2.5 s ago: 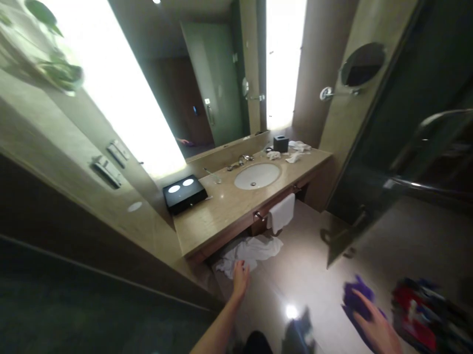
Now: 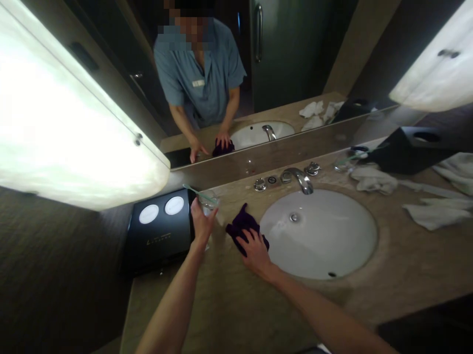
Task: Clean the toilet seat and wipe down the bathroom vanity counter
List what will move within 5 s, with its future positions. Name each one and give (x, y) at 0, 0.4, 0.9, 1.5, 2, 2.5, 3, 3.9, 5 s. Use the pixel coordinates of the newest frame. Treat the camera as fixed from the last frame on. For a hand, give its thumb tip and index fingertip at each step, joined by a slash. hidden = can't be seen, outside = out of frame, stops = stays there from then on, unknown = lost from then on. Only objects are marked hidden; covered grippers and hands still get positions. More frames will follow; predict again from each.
purple cleaning cloth: (245, 230) (341, 279) (438, 271) outside (467, 226) (472, 233) outside stops
crumpled white tissue: (436, 213) (436, 213) (436, 213) (436, 213) (426, 215) (418, 200) (402, 184) (399, 215) (421, 229)
flat translucent wrapper: (436, 190) (436, 190) (436, 190) (436, 190) (436, 190) (436, 190) (445, 193) (412, 224) (438, 247)
small white toothpaste tube: hidden hidden hidden hidden hidden hidden (407, 222) hidden outside
left hand: (215, 208)/(197, 199) (174, 261)/(163, 255) (196, 251)/(184, 253) (397, 220)/(397, 213) (426, 221)/(428, 218) (417, 200)/(417, 191) (404, 182)/(397, 181) (413, 203)/(396, 208) (430, 217)/(432, 221)
right hand: (243, 254)/(237, 238) (354, 310)/(337, 293) (422, 274)/(431, 264) outside outside/(472, 218) outside (466, 189)/(449, 190) (411, 212)/(397, 211) outside/(468, 233)

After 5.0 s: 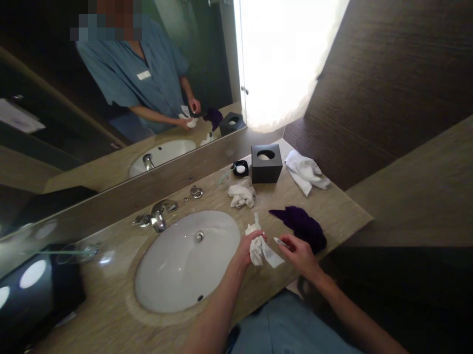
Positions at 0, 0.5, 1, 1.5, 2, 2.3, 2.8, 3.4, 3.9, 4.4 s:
purple cleaning cloth: (302, 226) (302, 226) (302, 226) (302, 226) (302, 226) (302, 226) (302, 226) (302, 226) (280, 222) (313, 181)
crumpled white tissue: (256, 245) (253, 251) (252, 250) (252, 254) (248, 252) (248, 254) (249, 254) (252, 242) (262, 230) (255, 190)
flat translucent wrapper: (272, 256) (269, 267) (264, 267) (264, 263) hidden hidden hidden (270, 254) (275, 247) (263, 209)
small white toothpaste tube: (282, 244) (267, 240) (267, 245) (266, 248) (266, 246) (266, 247) (266, 247) (278, 240) stops
white hand towel: (305, 171) (305, 171) (305, 171) (305, 171) (305, 171) (305, 171) (305, 171) (305, 171) (305, 171) (327, 186)
left hand: (263, 232)/(263, 236) (260, 238)/(258, 238) (261, 247)/(255, 249) (264, 252)/(260, 248) (260, 247)/(255, 241) (260, 249)/(256, 242) (263, 249)/(257, 243) (263, 237)/(257, 235) (269, 227)/(263, 228) (259, 191)/(251, 190)
right hand: (280, 243)/(280, 243) (267, 245)/(264, 245) (265, 249)/(266, 250) (269, 247)/(268, 252) (264, 253)/(265, 252) (262, 254)/(262, 243) (265, 248)/(264, 252) (283, 240)/(280, 231) (286, 216)/(274, 212) (310, 168)/(303, 163)

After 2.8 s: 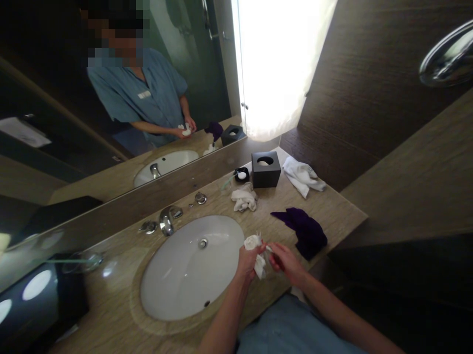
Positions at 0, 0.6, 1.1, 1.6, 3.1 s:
purple cleaning cloth: (305, 230) (305, 230) (281, 228) (310, 188) (267, 209)
crumpled white tissue: (255, 251) (257, 242) (264, 234) (255, 198) hidden
flat translucent wrapper: hidden (275, 252) (279, 245) (266, 208) hidden
small white toothpaste tube: (270, 250) (290, 227) stops
white hand towel: (302, 176) (302, 176) (302, 176) (323, 187) (319, 184)
left hand: (268, 246)/(262, 242) (267, 236)/(261, 235) (271, 227)/(266, 230) (260, 193)/(253, 193) unknown
right hand: (269, 244)/(269, 250) (285, 239)/(282, 232) (287, 216)/(275, 213) (306, 171)/(300, 168) (263, 204)/(255, 194)

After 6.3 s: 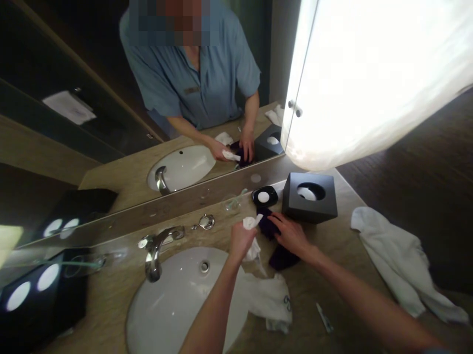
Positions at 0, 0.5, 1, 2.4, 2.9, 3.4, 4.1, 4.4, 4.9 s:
purple cleaning cloth: (276, 238) (286, 247) (272, 231) hidden (133, 255) (103, 322) outside (102, 350) (114, 316)
crumpled white tissue: (251, 232) (255, 224) (241, 244) (200, 348) outside outside outside outside outside
flat translucent wrapper: (258, 264) hidden hidden outside outside outside outside outside outside
black soap dish with white soap: (264, 197) (264, 214) (250, 224) (264, 207) stops
black amenity box drawer: hidden hidden hidden (38, 351) (38, 351) (38, 351) (41, 351) (52, 346) (58, 343)
small clear toiletry packet: hidden hidden hidden hidden (66, 343) (66, 343) (66, 343) (66, 343) outside
left hand: (251, 233)/(252, 233) (256, 219)/(253, 219) (247, 234)/(242, 233) (209, 335)/(210, 317) outside outside outside outside outside
right hand: (280, 237)/(268, 223) (294, 250)/(284, 233) (266, 229)/(257, 218) unknown

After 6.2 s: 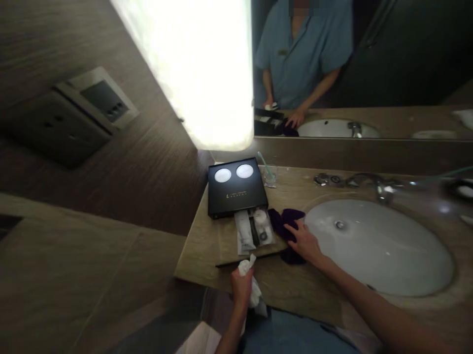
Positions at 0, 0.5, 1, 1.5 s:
purple cleaning cloth: (289, 232) (308, 227) (324, 246) (316, 179)
crumpled white tissue: (249, 275) (265, 247) (277, 226) (286, 208)
black amenity box drawer: (251, 254) (231, 232) stops
right hand: (292, 241)/(286, 226) (318, 224)/(310, 216) (331, 247)/(325, 236) (321, 181)/(320, 169)

